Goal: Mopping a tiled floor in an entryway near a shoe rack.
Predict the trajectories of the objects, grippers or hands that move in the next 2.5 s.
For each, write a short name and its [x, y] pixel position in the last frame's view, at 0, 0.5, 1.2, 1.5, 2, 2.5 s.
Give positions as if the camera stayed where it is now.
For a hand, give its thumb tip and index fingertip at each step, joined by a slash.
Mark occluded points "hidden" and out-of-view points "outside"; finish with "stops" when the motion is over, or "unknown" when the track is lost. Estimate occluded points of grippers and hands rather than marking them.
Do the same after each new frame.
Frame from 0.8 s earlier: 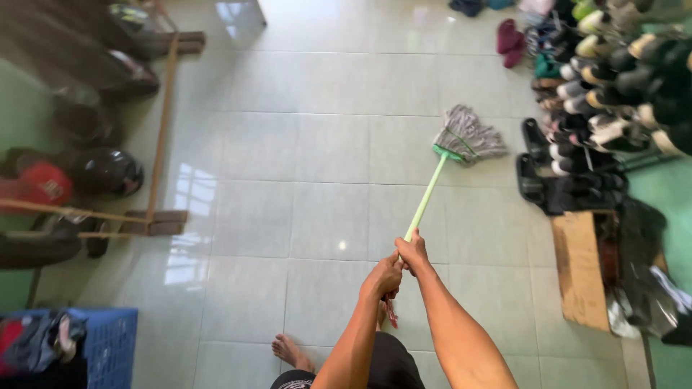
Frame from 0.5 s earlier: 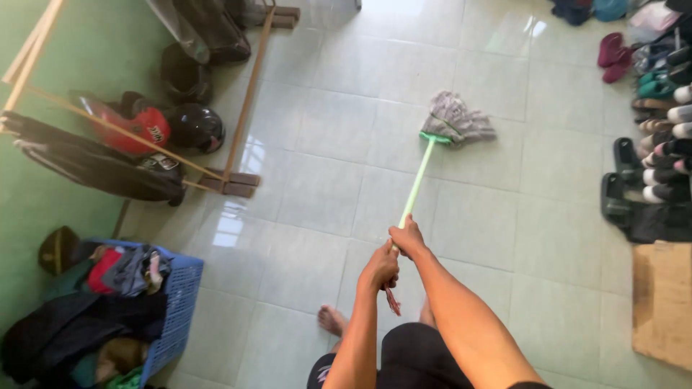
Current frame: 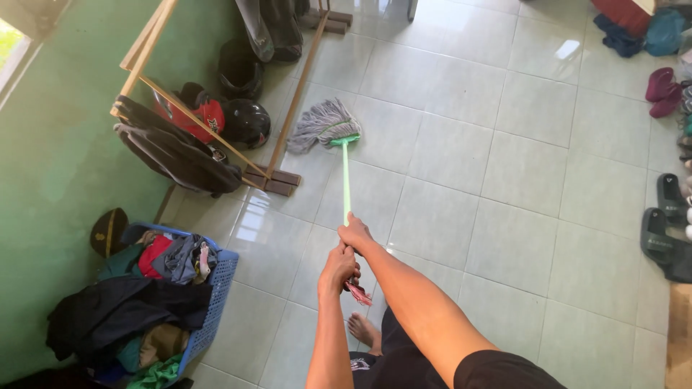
string mop with green handle: [346, 173] [385, 79] outside outside outside outside
left hand: [347, 245]/[356, 245] [375, 138]/[382, 143] [370, 14]/[377, 21] outside outside outside
right hand: [344, 229]/[351, 210] [370, 135]/[381, 124] [372, 28]/[384, 24] [365, 3]/[377, 0] outside outside

